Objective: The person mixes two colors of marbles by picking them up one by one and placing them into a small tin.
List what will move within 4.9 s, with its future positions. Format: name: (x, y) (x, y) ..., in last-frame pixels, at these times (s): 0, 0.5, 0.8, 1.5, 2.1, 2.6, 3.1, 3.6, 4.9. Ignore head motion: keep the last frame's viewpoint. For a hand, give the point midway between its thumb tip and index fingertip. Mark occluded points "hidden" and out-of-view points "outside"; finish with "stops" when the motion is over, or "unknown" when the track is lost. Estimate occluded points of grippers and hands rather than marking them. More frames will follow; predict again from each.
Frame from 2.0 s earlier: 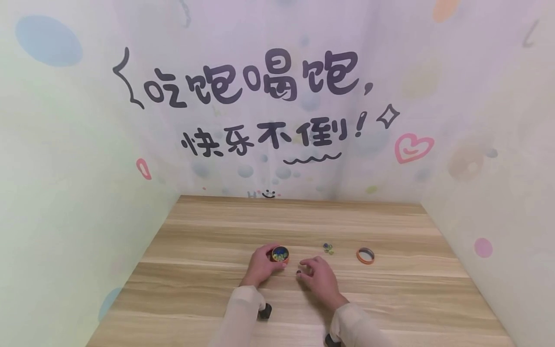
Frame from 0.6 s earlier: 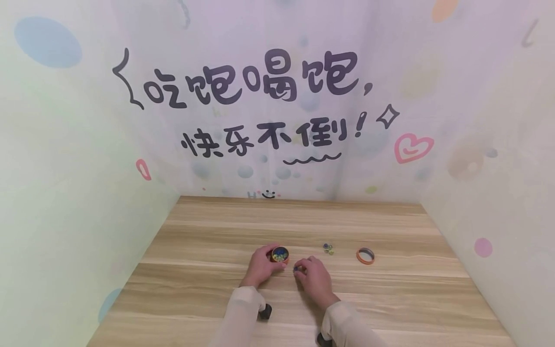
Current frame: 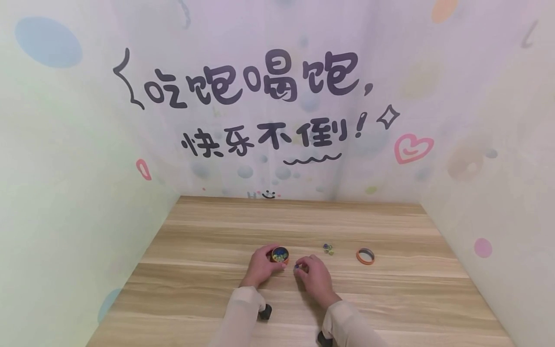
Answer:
blue glass marble: (297, 266) (294, 263) (292, 259) (287, 256) (283, 257) hidden hidden hidden hidden
right hand: (294, 267) (291, 263) (288, 259) (285, 257) (283, 258) (286, 259) (295, 260) (301, 260) (318, 254)

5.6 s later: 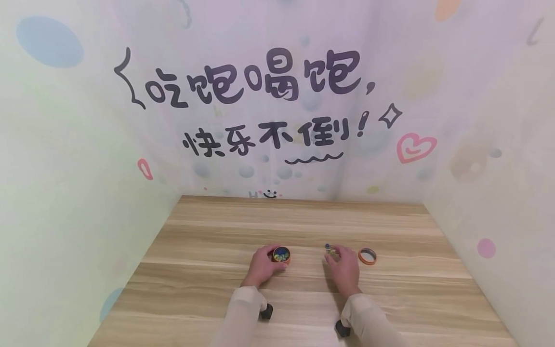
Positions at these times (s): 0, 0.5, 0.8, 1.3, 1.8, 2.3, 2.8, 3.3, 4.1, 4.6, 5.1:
yellow glass marble: (333, 253) (333, 252) (334, 253) (334, 253) (334, 252) (332, 253) (328, 253) (316, 254) (298, 257) (290, 256) (287, 256)
blue glass marble: (328, 246) (328, 246) (328, 246) (325, 245) (322, 245) (319, 244) (315, 244) (309, 245) (300, 248) (292, 248) (288, 246)
right hand: (328, 251) (330, 249) (331, 250) (330, 252) (330, 254) (329, 253) (326, 252) (314, 254) (297, 256) (288, 255) (286, 254)

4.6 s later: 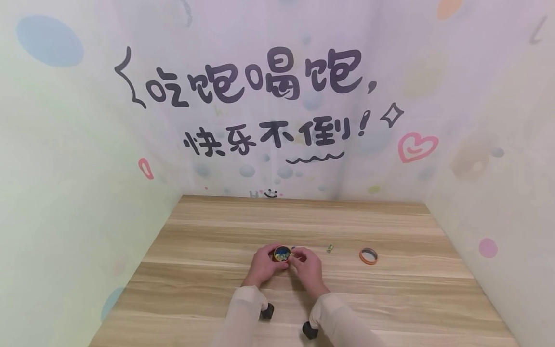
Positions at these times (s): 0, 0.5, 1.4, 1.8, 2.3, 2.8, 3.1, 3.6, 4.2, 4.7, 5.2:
blue glass marble: (293, 248) (289, 246) (282, 243) hidden hidden hidden hidden (290, 251) (291, 254) stops

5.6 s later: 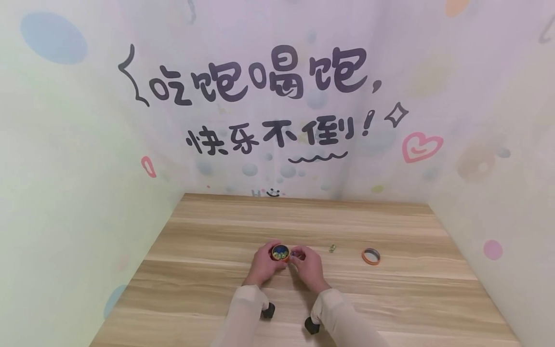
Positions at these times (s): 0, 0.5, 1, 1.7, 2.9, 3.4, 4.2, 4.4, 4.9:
right hand: (290, 254) (285, 253) (285, 253) (295, 253) (319, 253) (331, 250) stops

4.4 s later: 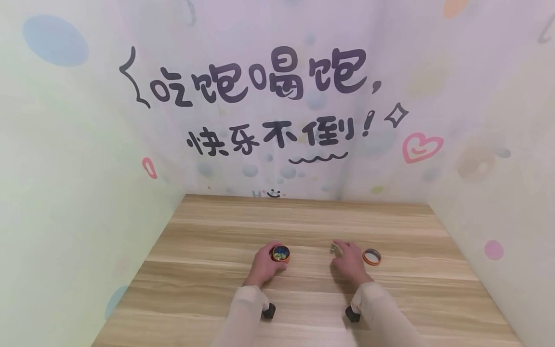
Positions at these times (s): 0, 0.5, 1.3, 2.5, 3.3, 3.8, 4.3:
yellow glass marble: (335, 247) (336, 249) (336, 252) (330, 254) (315, 255) (306, 254) (299, 255)
yellow glass marble: (332, 251) (332, 251) (330, 255) (314, 258) (300, 258) (292, 258) (292, 258)
right hand: (333, 250) (333, 252) (334, 252) (329, 253) (314, 255) (305, 254) (297, 254)

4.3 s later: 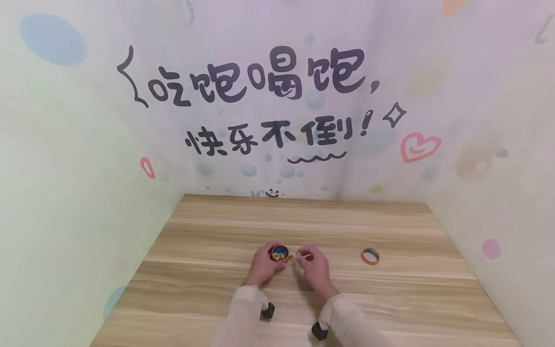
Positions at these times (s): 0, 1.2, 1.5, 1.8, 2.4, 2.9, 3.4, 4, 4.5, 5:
yellow glass marble: (297, 254) (285, 255) (283, 255) (284, 256) hidden hidden hidden hidden hidden hidden
right hand: (296, 254) (285, 255) (284, 255) (284, 255) (294, 256) stops

